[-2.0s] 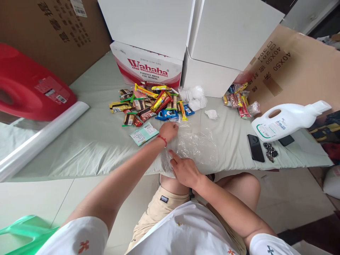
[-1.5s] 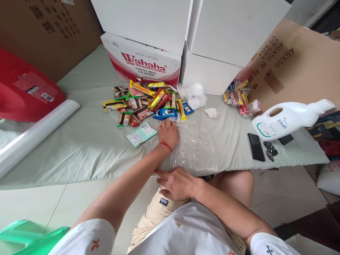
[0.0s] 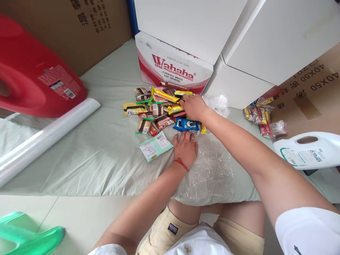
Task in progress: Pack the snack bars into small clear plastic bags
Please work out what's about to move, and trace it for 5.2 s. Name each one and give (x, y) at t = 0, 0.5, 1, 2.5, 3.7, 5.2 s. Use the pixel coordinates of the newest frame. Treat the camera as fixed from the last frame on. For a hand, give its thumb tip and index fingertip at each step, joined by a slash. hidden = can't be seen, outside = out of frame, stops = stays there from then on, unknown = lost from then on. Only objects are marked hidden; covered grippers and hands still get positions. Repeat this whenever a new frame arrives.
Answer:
clear plastic bag: (205, 169) (204, 171) (204, 172) (199, 174) (207, 169) (207, 168)
bunch of red and yellow snack bars: (181, 108) (214, 150) (202, 157) (206, 160) stops
left hand: (196, 142)/(195, 135) (193, 141)/(193, 134) (194, 143)/(194, 135) (195, 143)/(196, 135) (195, 144)/(194, 137) (188, 137)/(183, 133)
right hand: (184, 109)/(182, 104) (209, 153)/(213, 157) (209, 161)/(206, 160) (186, 122)/(184, 124) (210, 177)/(215, 164) (189, 198)/(185, 202)

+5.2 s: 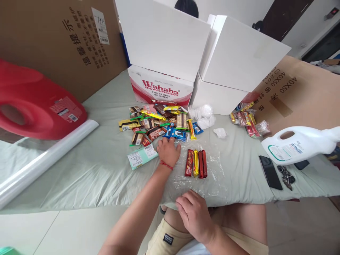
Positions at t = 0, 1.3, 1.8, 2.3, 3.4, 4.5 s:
clear plastic bag: (199, 172) (198, 171) (192, 174) (204, 169) (211, 172) (195, 165)
bunch of red and yellow snack bars: (196, 163) (196, 163) (196, 170) (197, 167) (202, 171) (192, 164)
left hand: (178, 144)/(174, 142) (180, 141)/(175, 145) (167, 151)/(159, 155) (189, 138)/(185, 140) (203, 159)/(204, 159) (189, 150)/(191, 134)
right hand: (181, 201)/(178, 206) (179, 207)/(176, 210) (194, 228)/(190, 232) (227, 184)/(224, 187) (211, 154)/(213, 157) (200, 173)/(194, 174)

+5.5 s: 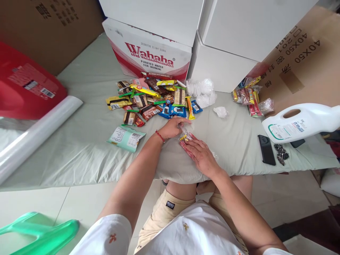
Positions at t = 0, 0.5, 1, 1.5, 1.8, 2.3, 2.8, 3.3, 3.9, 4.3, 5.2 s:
clear plastic bag: (189, 142) (187, 142) (190, 144) (205, 152) (195, 148) (201, 152) (204, 157) (201, 159) (200, 161) (197, 160) (195, 154)
bunch of red and yellow snack bars: (187, 142) (187, 144) (187, 143) (193, 145) (193, 149) (196, 146) (196, 147) (195, 151) (196, 154) (196, 157) (195, 154)
left hand: (181, 131)/(189, 126) (175, 127)/(175, 126) unknown
right hand: (192, 152)/(181, 144) (191, 153)/(184, 141) (183, 152)/(180, 141) (184, 152)/(182, 144) (188, 157)/(185, 148) (209, 148)/(209, 150) (230, 166)/(227, 165) (213, 167)/(212, 165) (213, 173)/(210, 161) (200, 163)/(199, 165) (199, 150)/(201, 151)

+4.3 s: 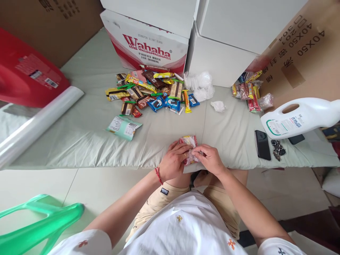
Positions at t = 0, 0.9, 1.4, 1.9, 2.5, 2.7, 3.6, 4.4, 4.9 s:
clear plastic bag: (190, 150) (189, 145) (185, 148) (186, 149) (192, 150) (190, 149) (193, 144) (186, 143) (199, 144)
bunch of red and yellow snack bars: (189, 148) (189, 145) (185, 148) (186, 149) (192, 150) (190, 149) (193, 144) (186, 143) (199, 144)
left hand: (182, 162)/(195, 155) (186, 142)/(183, 138) (184, 136)/(179, 134) (182, 135)/(181, 134) (188, 140)/(194, 140) (187, 139)/(192, 139) (177, 137)/(181, 138) (192, 143)/(198, 142) (183, 146)/(184, 141)
right hand: (193, 153)/(191, 155) (192, 141)/(195, 143) (193, 142)/(193, 140) (195, 143)/(188, 141) (200, 141)/(190, 144) (200, 140)/(194, 147) (200, 149)/(187, 149) (191, 151)/(187, 150) (206, 147)/(203, 151)

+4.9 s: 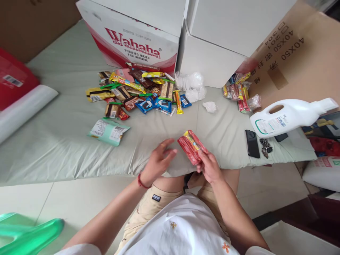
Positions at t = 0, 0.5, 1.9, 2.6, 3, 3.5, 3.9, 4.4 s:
clear plastic bag: (192, 147) (256, 97) (242, 93) stops
bunch of red and yellow snack bars: (192, 147) (256, 97) (242, 93) stops
folded clear plastic bag: (210, 107) (210, 107) (190, 118) (186, 120) (182, 120) (186, 113) (190, 117) (189, 116)
crumpled clear plastic bag: hidden hidden (192, 116) (202, 115) (202, 114) (190, 80) stops
left hand: (176, 150)/(176, 144) (152, 157)/(155, 154) (187, 115)/(184, 121) (186, 116)/(182, 117) (178, 114)/(175, 114) (182, 113)/(178, 115) (188, 115)/(184, 118) (190, 120)/(186, 121)
right hand: (200, 149)/(196, 153) (266, 97)/(255, 104) (193, 124)/(194, 125) (206, 120)/(208, 121) (207, 120)/(209, 120) (200, 102)/(198, 104) (197, 116)/(198, 117) (191, 121)/(192, 116)

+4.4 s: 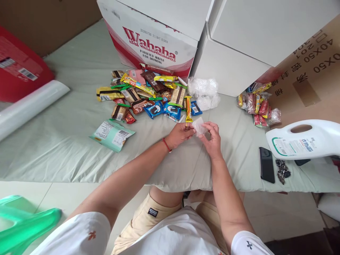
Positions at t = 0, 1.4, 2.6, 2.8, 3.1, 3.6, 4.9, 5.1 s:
folded clear plastic bag: (199, 127) (199, 127) (202, 132) (199, 139) (191, 130) (196, 138) (202, 134) (212, 134)
left hand: (199, 132)/(195, 131) (193, 123)/(189, 123) (197, 137)/(199, 136) (196, 133)/(197, 134) (185, 117)/(184, 122) (197, 126)/(198, 129) (189, 117)/(190, 124) (199, 134)/(197, 131)
right hand: (200, 133)/(202, 127) (221, 125)/(220, 130) (210, 129)/(208, 135) (209, 129)/(208, 135) (211, 129)/(211, 135) (210, 128)/(209, 134) (216, 135)/(217, 138) (230, 132)/(230, 134)

